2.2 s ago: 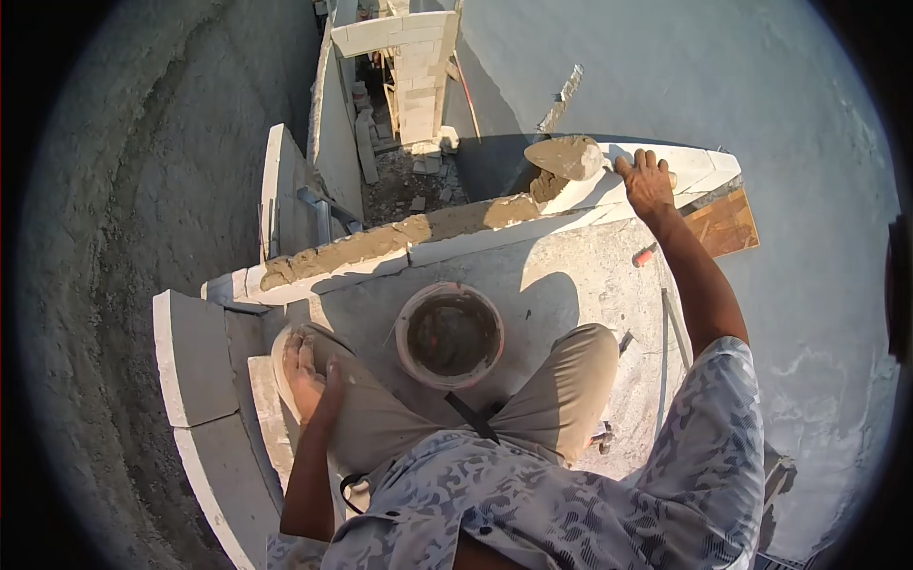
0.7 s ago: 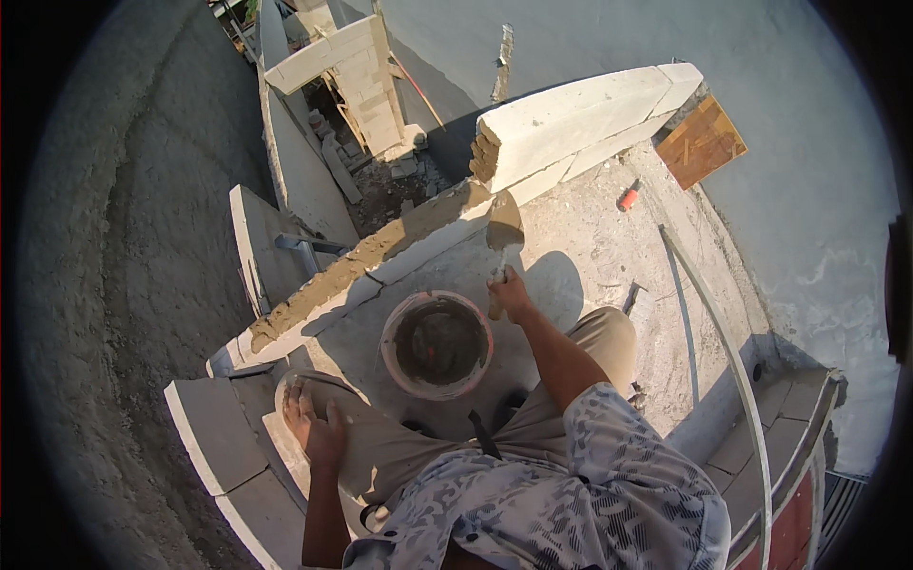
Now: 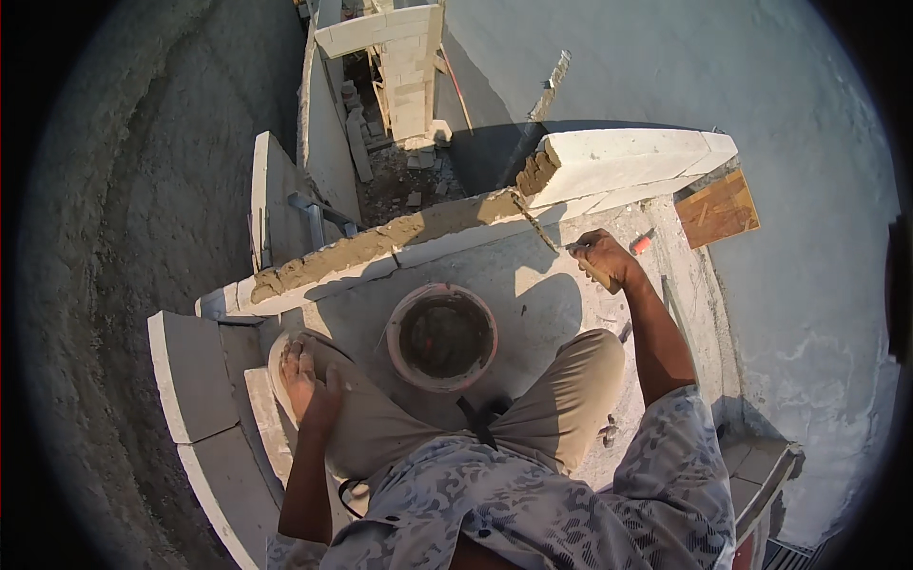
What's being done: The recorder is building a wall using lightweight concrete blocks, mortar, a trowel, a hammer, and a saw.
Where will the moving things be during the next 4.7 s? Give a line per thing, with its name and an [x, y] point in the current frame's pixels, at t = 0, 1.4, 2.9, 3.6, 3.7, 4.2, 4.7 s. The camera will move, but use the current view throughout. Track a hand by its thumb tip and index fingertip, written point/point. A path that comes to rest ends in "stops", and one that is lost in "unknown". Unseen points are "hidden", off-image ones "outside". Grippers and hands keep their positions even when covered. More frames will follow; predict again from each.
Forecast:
wooden-handled trowel: [552, 242] [555, 167] [468, 357] [544, 234] [553, 229] [600, 234] [592, 243]
right hand: [571, 252]/[571, 242] [566, 175]/[560, 188] [510, 367]/[505, 350] [560, 237]/[567, 256] [570, 235]/[576, 252] [624, 248]/[624, 255] [621, 250]/[622, 259]

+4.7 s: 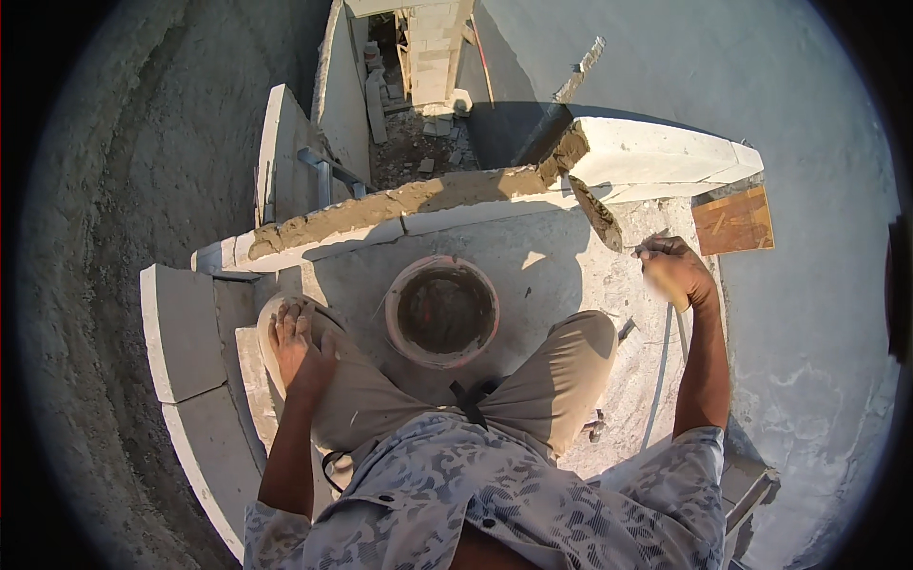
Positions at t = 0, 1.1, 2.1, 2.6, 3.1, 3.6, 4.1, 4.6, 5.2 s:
wooden-handled trowel: [613, 237] [521, 234] [468, 317] [456, 311] [511, 268] [478, 320] [504, 309] [633, 278] [648, 297]
pink mortar bucket: [442, 311] [442, 311] [444, 312] [445, 310] [445, 309] [448, 309] [488, 300] [626, 268] [634, 281]
white lightweight concrete block: [258, 388] [258, 388] [258, 388] [258, 388] [258, 388] [258, 388] [258, 388] [258, 388] [258, 444]
left hand: [324, 334]/[309, 303] [331, 346]/[315, 315] [407, 315]/[378, 301] [390, 315]/[390, 301] [388, 311]/[392, 301] [395, 308]/[401, 300] [326, 329]/[312, 303] [300, 451]/[258, 439] [305, 457]/[266, 446]
right hand: [642, 250]/[640, 259] [517, 281]/[529, 268] [489, 338]/[500, 332] [483, 335]/[488, 324] [546, 281]/[556, 278] [502, 324]/[510, 312] [550, 270]/[547, 285] [666, 246]/[667, 260] [694, 254]/[706, 255]

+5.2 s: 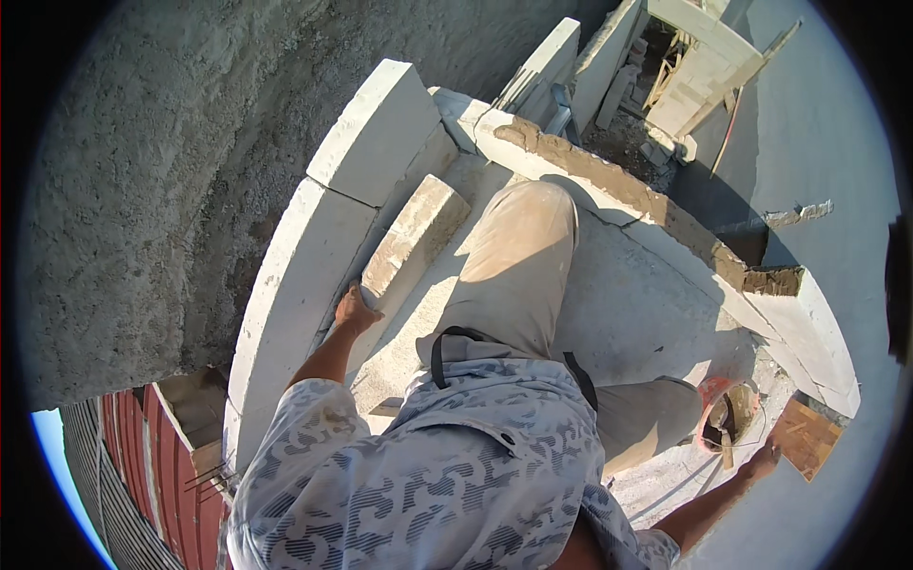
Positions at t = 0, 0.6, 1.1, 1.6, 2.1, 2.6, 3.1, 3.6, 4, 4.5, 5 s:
white lightweight concrete block: [391, 282] [400, 278] [407, 261] [434, 282] [594, 277] [682, 210] [687, 196] [692, 205] [692, 189] [688, 196] [696, 203]
left hand: [381, 316]/[354, 281] [379, 310]/[355, 283] [380, 292]/[359, 260] [389, 316]/[370, 274] [467, 265]/[472, 200] [635, 191]/[663, 143] [664, 182]/[691, 149] [674, 191]/[698, 157] [676, 196]/[700, 161] [675, 183]/[704, 156] [671, 188]/[696, 152]
right hand: [774, 435]/[777, 444] [741, 455]/[756, 456] [729, 450]/[739, 447] [748, 377]/[757, 370] [714, 434]/[731, 430] [589, 522]/[597, 524] [552, 521]/[559, 521] [545, 508]/[551, 510] [557, 498]/[561, 499] [568, 453]/[568, 457] [559, 459]/[557, 456]

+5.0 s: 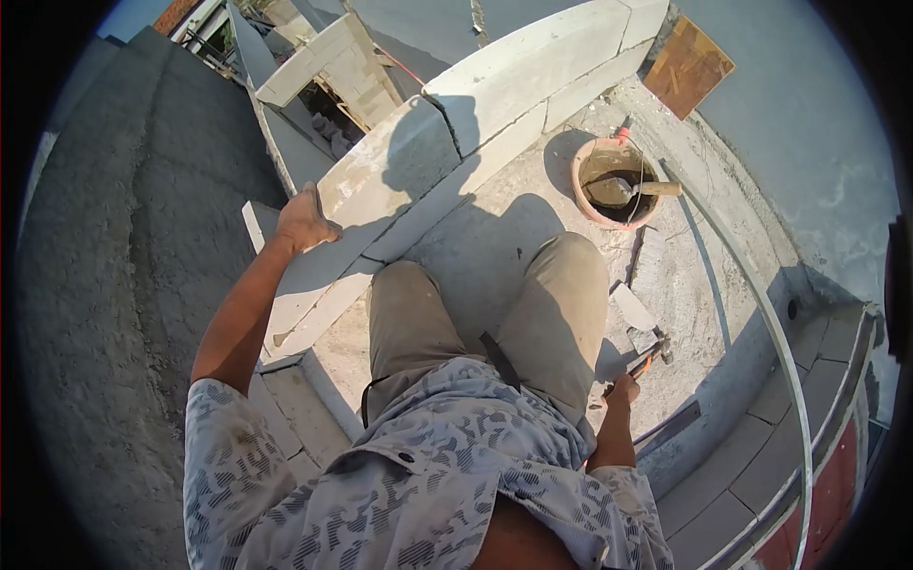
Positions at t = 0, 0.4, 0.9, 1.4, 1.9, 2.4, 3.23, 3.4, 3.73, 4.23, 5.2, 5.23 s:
white lightweight concrete block: [357, 207] [354, 205] [346, 209] [343, 213] [349, 222] [322, 251] [328, 239] [328, 244] [332, 240] [330, 235] [310, 260] [310, 260]
hammer with orange and black handle: [642, 365] [673, 358] [469, 153] [400, 108] [381, 133] [387, 130] [263, 245] [287, 226] [312, 202] [369, 130] [178, 277] [176, 297]
left hand: [335, 232]/[314, 196] [339, 230]/[321, 197] [342, 226]/[325, 195] [348, 226]/[327, 193] [354, 224]/[334, 183] [262, 288]/[246, 287] [267, 288]/[259, 293] [260, 294]/[257, 300] [260, 293]/[254, 297] [258, 295]/[252, 303] [233, 340]/[219, 343] [231, 354]/[216, 357]
right hand: [621, 377]/[617, 377] [652, 371]/[655, 379] [502, 189]/[510, 167] [434, 127]/[438, 107] [418, 139]/[412, 116] [422, 138]/[417, 113] [319, 241]/[306, 212] [349, 225]/[338, 193] [373, 210]/[366, 173] [415, 153]/[413, 118] [197, 250]/[191, 241] [192, 262]/[187, 259]

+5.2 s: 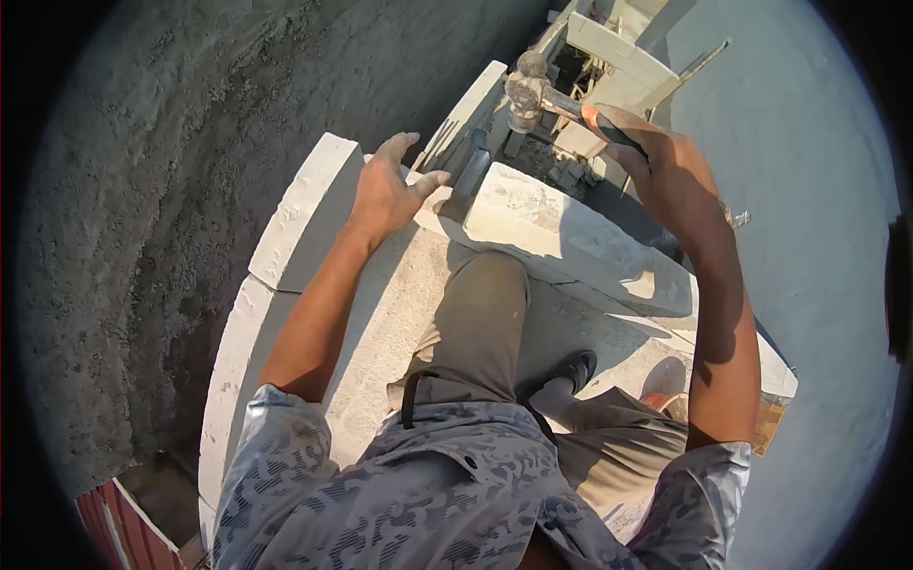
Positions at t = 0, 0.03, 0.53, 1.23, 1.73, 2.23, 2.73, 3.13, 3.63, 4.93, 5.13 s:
hammer with orange and black handle: [573, 111] [537, 105] [441, 168] [611, 180] [620, 246] [592, 228] [660, 268] [669, 296] [709, 316] [710, 314] [740, 327]
left hand: [449, 177]/[411, 139] [426, 180]/[390, 142] [318, 266]/[281, 229] [486, 189]/[453, 176] [508, 196]/[490, 197] [506, 195]/[489, 194] [543, 255]/[558, 205] [572, 258]/[606, 206] [573, 262]/[614, 224] stops
right hand: [631, 160]/[623, 132] [605, 143]/[589, 116] [463, 140]/[464, 138] [627, 223]/[634, 203] [621, 277]/[633, 248] [597, 269]/[610, 237] [655, 302]/[670, 281] [660, 322]/[677, 307] [694, 335]/[710, 322] [702, 337]/[715, 321] [729, 344]/[742, 332]

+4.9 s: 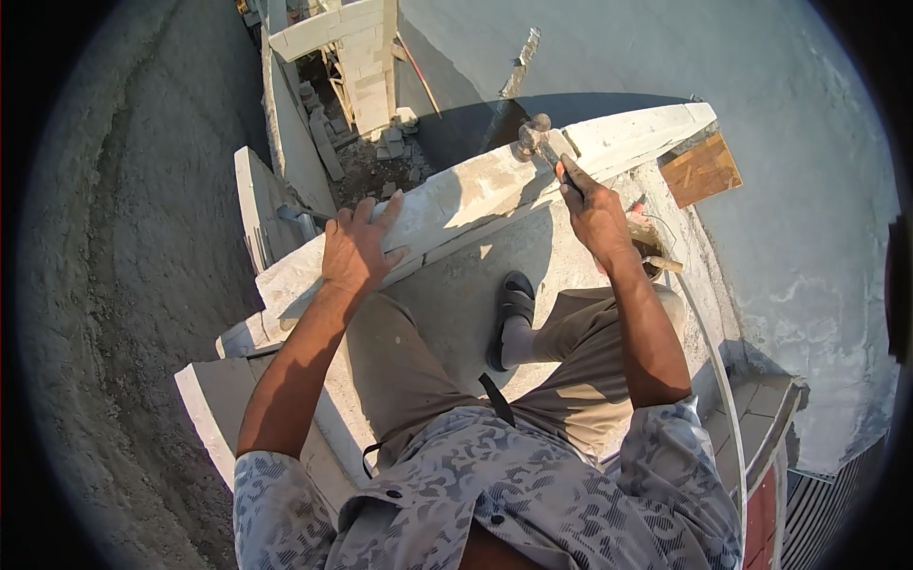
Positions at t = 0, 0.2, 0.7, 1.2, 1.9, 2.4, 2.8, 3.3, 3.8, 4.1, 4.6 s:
hammer with orange and black handle: [553, 160] [593, 139] [583, 155] [557, 167] [520, 180] [456, 187] [423, 213] [557, 186] [652, 377] [598, 436] [561, 450]
left hand: [400, 254]/[396, 194] [402, 253]/[398, 193] [401, 254]/[398, 195] [403, 251]/[401, 193] [396, 244]/[374, 183] [316, 276]/[269, 270] [319, 274]/[267, 270] [318, 267]/[259, 239] [369, 251]/[352, 196] [363, 245]/[346, 195] [351, 244]/[335, 194]
right hand: [566, 186]/[565, 158] [597, 164]/[600, 140] [594, 177]/[593, 153] [573, 189]/[568, 160] [540, 206]/[530, 174] [482, 220]/[468, 179] [460, 234]/[436, 199] [583, 214]/[580, 170] [646, 399]/[652, 390] [592, 432]/[593, 434] [552, 448]/[553, 454]

